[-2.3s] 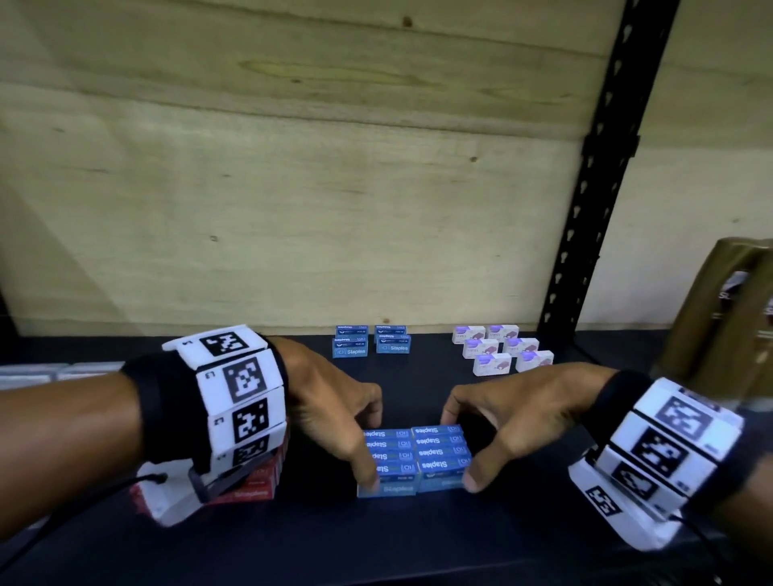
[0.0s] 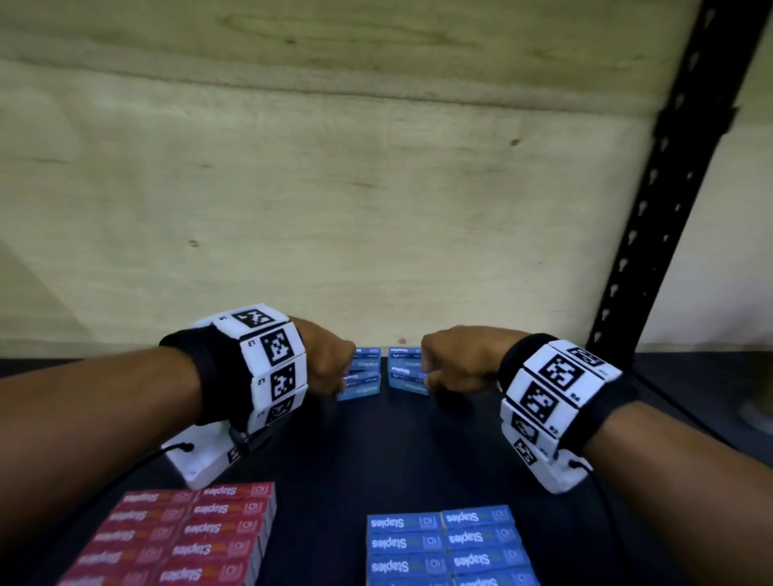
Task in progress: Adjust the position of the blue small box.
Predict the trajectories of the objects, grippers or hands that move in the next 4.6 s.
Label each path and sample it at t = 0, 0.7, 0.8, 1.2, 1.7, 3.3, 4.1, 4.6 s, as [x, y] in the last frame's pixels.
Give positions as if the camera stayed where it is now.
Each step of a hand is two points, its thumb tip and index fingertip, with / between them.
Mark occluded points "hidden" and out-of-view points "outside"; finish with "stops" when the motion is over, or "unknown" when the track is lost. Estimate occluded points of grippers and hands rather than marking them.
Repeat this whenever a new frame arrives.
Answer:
small blue staples box: [360, 384] [390, 514] [391, 521] [391, 522] [403, 515] hidden [402, 506] [402, 506]
small blue staples box: [408, 381] [462, 494] [475, 505] [480, 508] [472, 505] stops
small blue staples box: [366, 356] [366, 356] [366, 356] [366, 356] [366, 356] [362, 359] [378, 460] [378, 495]
small blue staples box: [405, 356] [405, 356] [405, 356] [405, 356] [405, 356] [408, 360] [454, 457] [481, 483]
left hand: [341, 373]/[342, 368] [375, 515]/[367, 497] [371, 527]/[366, 508] [357, 525]/[382, 502] [374, 519]/[397, 502] [344, 356]/[346, 346] [357, 467]/[339, 453] [348, 500]/[374, 483]
right hand: [424, 380]/[435, 377] [489, 498]/[482, 483] [502, 506]/[495, 494] [514, 503]/[487, 504] [506, 501]/[481, 502] [437, 358]/[442, 357] [472, 454]/[474, 445] [522, 486]/[493, 482]

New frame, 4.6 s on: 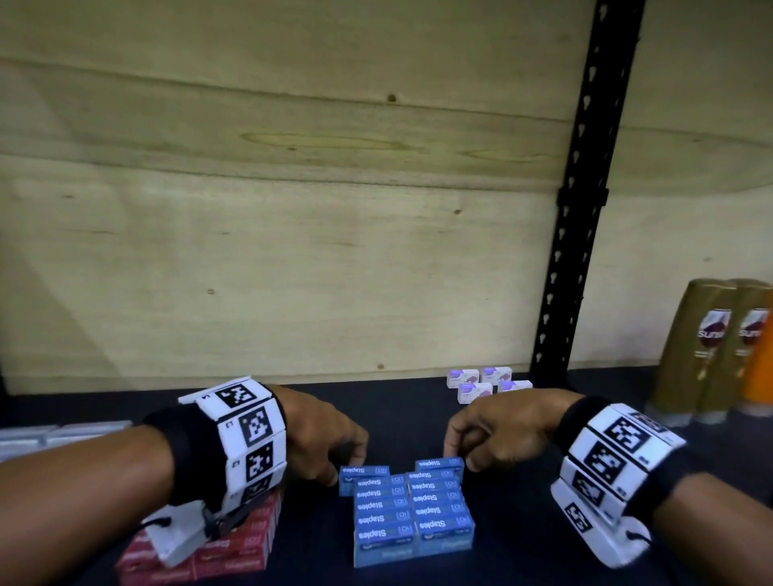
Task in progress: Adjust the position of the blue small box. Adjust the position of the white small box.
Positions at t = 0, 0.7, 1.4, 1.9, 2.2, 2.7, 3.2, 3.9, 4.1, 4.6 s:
small blue staples box: [362, 476] [380, 471] [385, 472] [389, 471] [381, 470] [381, 470] [381, 470] hidden hidden hidden
block of blue staples boxes: [412, 522] [412, 522] [413, 514] [412, 513] [411, 514] [390, 527] stops
small white and purple box: [475, 393] [475, 393] [475, 393] [475, 393] [475, 393] [475, 393] [497, 400] [524, 435] [541, 467] [562, 508]
small white and purple box: [515, 387] [515, 387] [515, 387] [515, 387] [515, 387] [515, 387] [540, 384] [573, 409] [605, 443] [673, 514]
left hand: [340, 478]/[359, 468] [354, 470]/[370, 466] [378, 583]/[360, 537] [379, 562]/[367, 532] [380, 538]/[368, 481] [463, 413]/[437, 402] [481, 402]/[473, 394] [503, 431]/[502, 421] [517, 457]/[514, 444] [530, 495]/[526, 477]
right hand: [469, 464]/[448, 464] [462, 454]/[439, 461] [458, 566]/[426, 474] [453, 564]/[446, 502] [462, 539]/[431, 444] [544, 401]/[557, 397] [547, 399]/[542, 389] [559, 428]/[562, 427] [582, 452]/[580, 449] [607, 498]/[600, 484]

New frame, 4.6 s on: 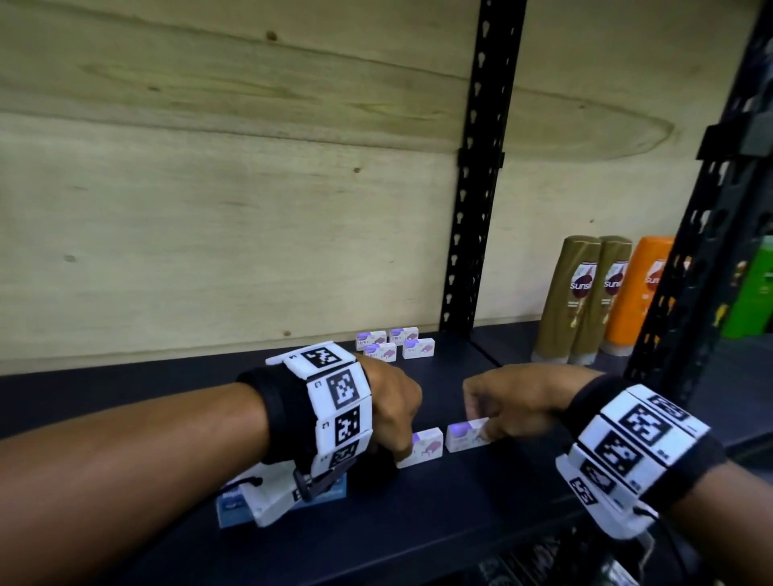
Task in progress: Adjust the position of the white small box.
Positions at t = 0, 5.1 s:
left hand: [407, 440]/[409, 424] [369, 392]/[368, 382]
right hand: [478, 435]/[473, 424] [461, 367]/[453, 363]

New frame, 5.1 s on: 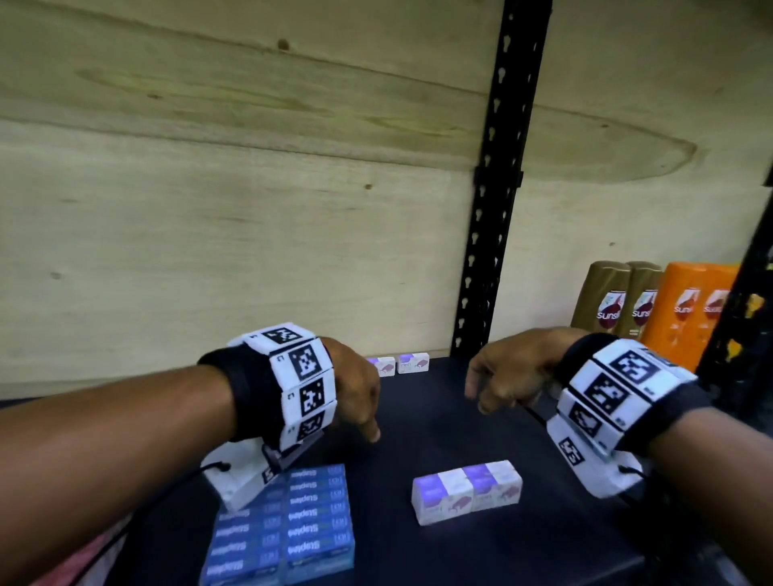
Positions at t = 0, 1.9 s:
small white and purple box: [382, 366] [403, 428]
small white and purple box: [413, 362] [466, 431]
left hand: [379, 432]/[377, 419] [392, 428]/[392, 420]
right hand: [481, 405]/[471, 399] [496, 431]/[488, 429]

